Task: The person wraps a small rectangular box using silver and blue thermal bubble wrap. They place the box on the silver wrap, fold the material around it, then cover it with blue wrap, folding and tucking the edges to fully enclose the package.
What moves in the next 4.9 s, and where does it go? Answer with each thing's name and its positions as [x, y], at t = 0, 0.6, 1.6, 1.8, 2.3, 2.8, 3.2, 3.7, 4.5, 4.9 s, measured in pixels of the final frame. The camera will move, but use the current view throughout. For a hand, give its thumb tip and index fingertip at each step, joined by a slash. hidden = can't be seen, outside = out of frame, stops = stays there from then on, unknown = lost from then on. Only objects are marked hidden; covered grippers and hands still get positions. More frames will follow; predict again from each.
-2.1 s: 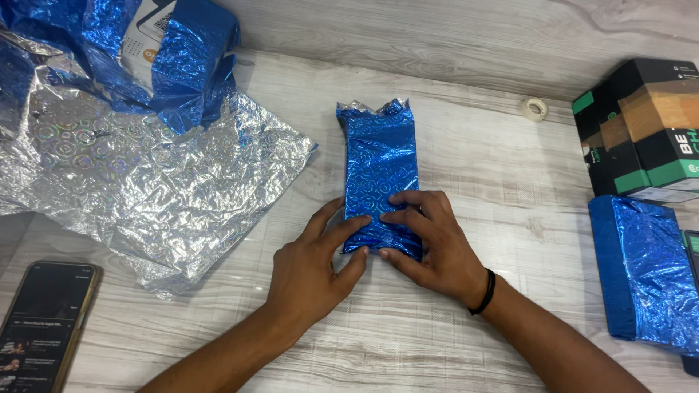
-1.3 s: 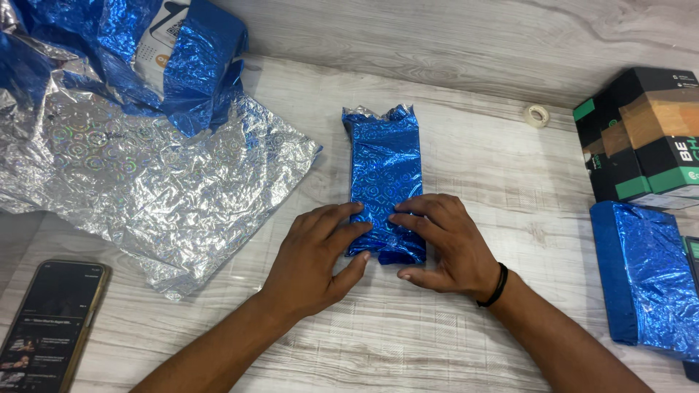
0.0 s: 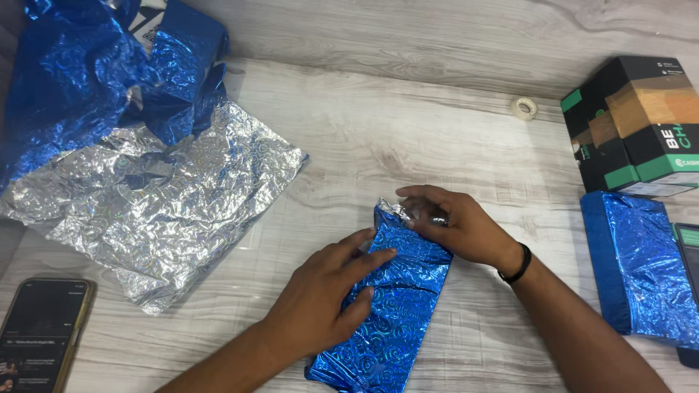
small box wrapped in blue foil with an open end: [384, 306] [405, 311] [416, 313] [419, 316] [389, 277] [402, 279] [409, 301] [384, 300] [371, 324] [372, 329]
left hand: [376, 302]/[390, 247] [399, 385]/[409, 271] [382, 356]/[404, 255] [377, 357]/[404, 262] [366, 315]/[345, 204] [382, 331]/[341, 239] [382, 328]/[365, 248] [365, 278]/[342, 214] [360, 287]/[363, 246] [363, 290]/[358, 251]
right hand: [413, 229]/[399, 197] [413, 229]/[401, 197] [464, 229]/[461, 221] [470, 235]/[468, 226] [525, 189]/[443, 180] [470, 232]/[440, 216] [464, 246]/[443, 234] [421, 225]/[405, 210] [394, 240]/[390, 212] [390, 241]/[381, 206]

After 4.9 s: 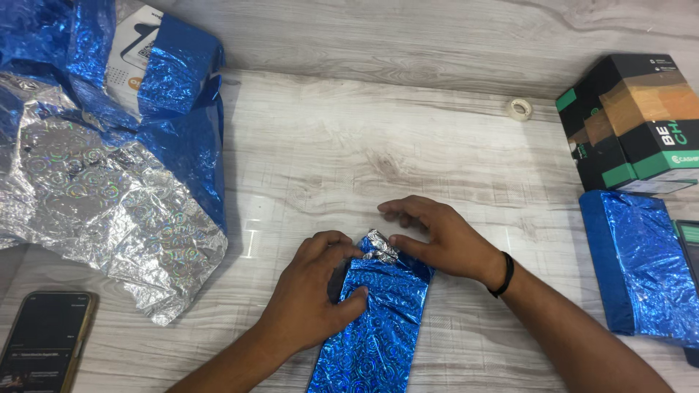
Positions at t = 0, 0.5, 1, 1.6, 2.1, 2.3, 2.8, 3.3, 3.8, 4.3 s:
small box wrapped in blue foil with an open end: [374, 331] [375, 328] [375, 326] [373, 330] [376, 327] [379, 327] [380, 331] [379, 345] stops
left hand: [363, 292]/[357, 253] [364, 297]/[368, 257] [364, 296]/[367, 254] [363, 294]/[361, 250] [361, 297]/[351, 254] [363, 297]/[353, 255] [351, 271]/[353, 265] [349, 306]/[357, 296] [344, 312]/[361, 300] [348, 308]/[367, 297]
right hand: [389, 244]/[380, 209] [381, 245]/[381, 232] [404, 217]/[418, 206] [423, 279]/[407, 246] [419, 271]/[409, 270] [420, 271]/[405, 268] [412, 271]/[403, 266] [397, 296]/[386, 257] [391, 301]/[382, 269] [391, 297]/[391, 283]

